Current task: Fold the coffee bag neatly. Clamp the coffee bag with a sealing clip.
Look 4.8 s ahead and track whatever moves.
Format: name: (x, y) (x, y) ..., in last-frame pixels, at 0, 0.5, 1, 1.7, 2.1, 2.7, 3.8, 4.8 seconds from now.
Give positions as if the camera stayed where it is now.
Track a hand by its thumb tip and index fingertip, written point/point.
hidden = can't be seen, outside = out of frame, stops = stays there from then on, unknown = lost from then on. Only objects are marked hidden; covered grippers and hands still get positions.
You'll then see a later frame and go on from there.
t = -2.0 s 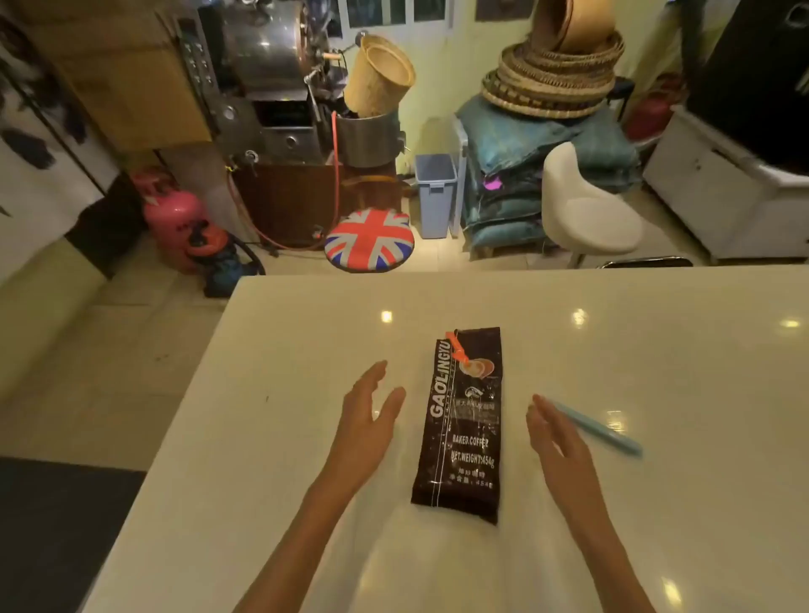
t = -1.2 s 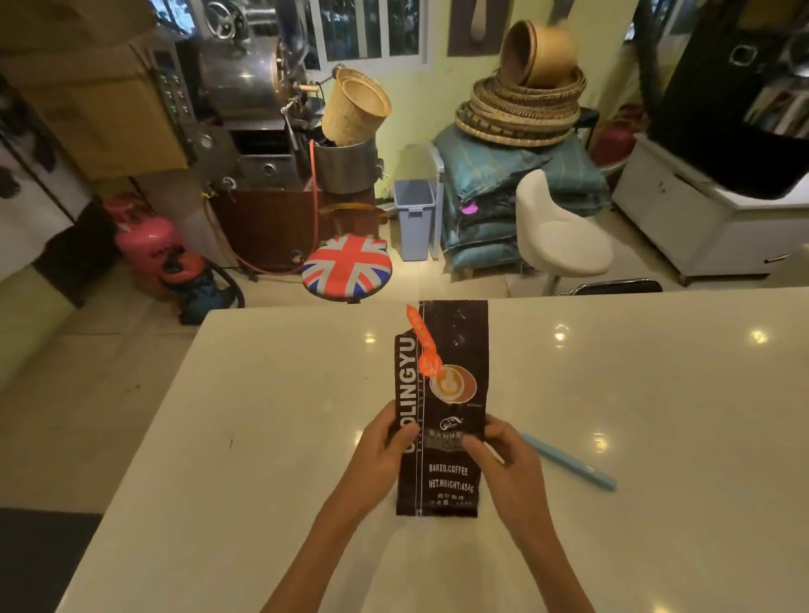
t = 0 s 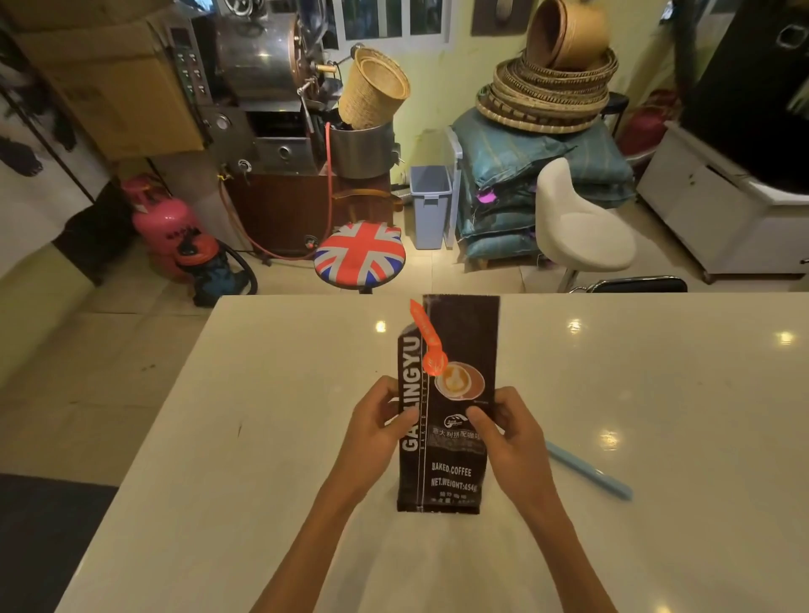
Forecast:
dark brown coffee bag: (445, 408) (447, 410) (440, 438) (440, 433) (437, 418) (450, 413) (447, 444) (462, 447)
light blue sealing clip: (584, 469) (584, 469) (584, 469) (584, 469) (584, 469) (584, 469) (475, 417) (505, 435)
left hand: (417, 406)/(421, 395) (412, 379)/(417, 396) (427, 399)/(429, 373) (408, 379)/(417, 391) (394, 365)/(414, 379) (413, 385)/(423, 391) (433, 400)/(445, 395) (453, 411)/(459, 398)
right hand: (466, 409)/(473, 407) (475, 401)/(479, 403) (467, 397)/(464, 376) (464, 375)/(459, 391) (473, 373)/(453, 402) (490, 393)/(469, 402) (479, 410)/(464, 409) (526, 410)/(521, 401)

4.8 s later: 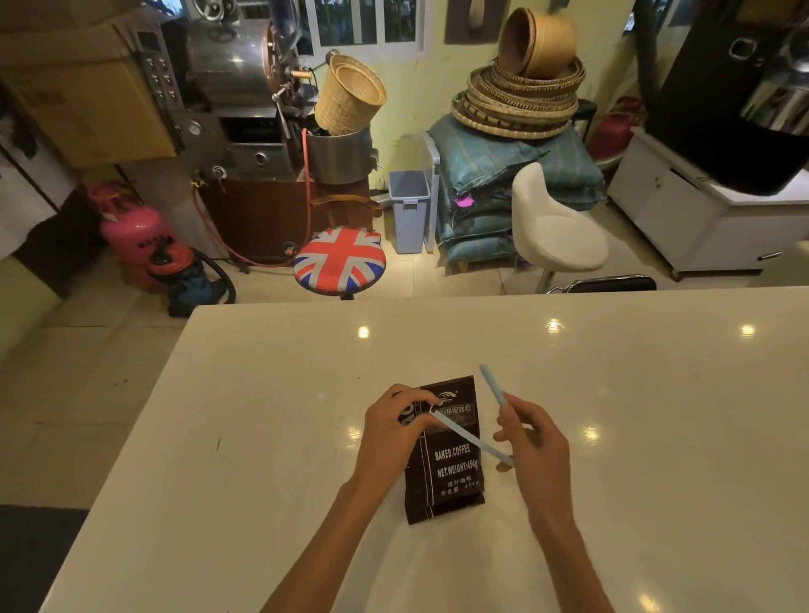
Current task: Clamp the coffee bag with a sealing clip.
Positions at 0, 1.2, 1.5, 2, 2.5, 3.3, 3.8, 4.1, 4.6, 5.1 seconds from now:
dark brown coffee bag: (445, 450) (441, 439) (438, 439) (429, 435) (438, 442) stops
light blue sealing clip: (487, 436) (469, 401) (464, 403) (514, 388) (482, 398) (446, 394) (452, 391) (444, 392) (442, 393) (438, 390)
left hand: (435, 414)/(440, 401) (415, 386)/(428, 375) (399, 379)/(424, 373) (417, 398)/(393, 354) (425, 412)/(401, 375) (433, 407)/(406, 368) (430, 402)/(405, 364) (432, 403)/(406, 366) (430, 395)/(411, 366) (411, 387)/(415, 381)
right hand: (506, 410)/(501, 401) (504, 417)/(498, 403) (492, 419)/(492, 403) (539, 414)/(539, 396) (502, 404)/(500, 394) (468, 397)/(472, 380) (478, 395)/(477, 380) (469, 397)/(468, 383) stops

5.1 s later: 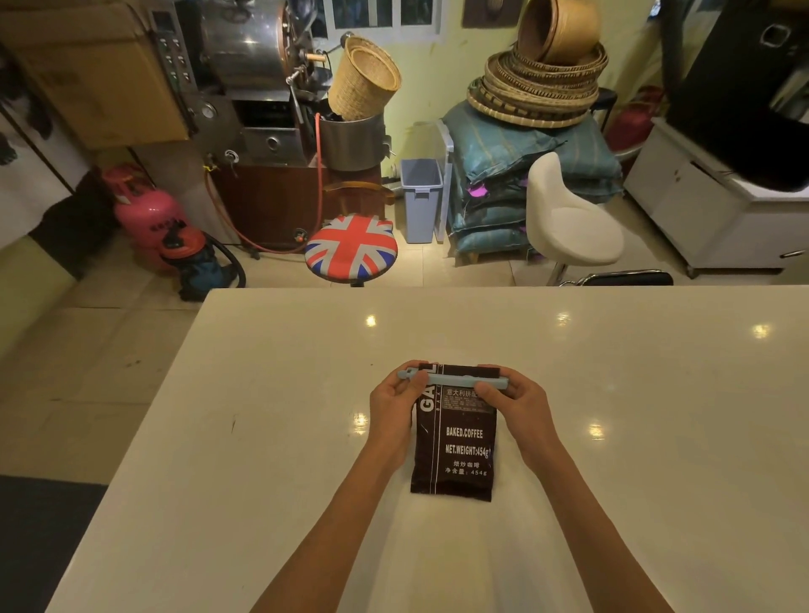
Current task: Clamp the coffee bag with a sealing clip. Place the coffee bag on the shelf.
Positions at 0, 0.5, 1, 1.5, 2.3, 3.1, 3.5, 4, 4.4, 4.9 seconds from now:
dark brown coffee bag: (455, 432) (457, 430) (443, 409) (430, 391) (483, 408) hidden hidden hidden hidden hidden
light blue sealing clip: (454, 379) (454, 377) (437, 355) (427, 330) (464, 347) hidden hidden hidden hidden hidden
left hand: (425, 375)/(429, 369) (424, 369)/(429, 365) (414, 357)/(419, 353) (393, 369)/(408, 375) (452, 383)/(456, 388) unknown
right hand: (478, 384)/(480, 370) (478, 382)/(480, 369) (469, 377)/(456, 393) (439, 377)/(449, 371) (519, 380)/(499, 395) unknown

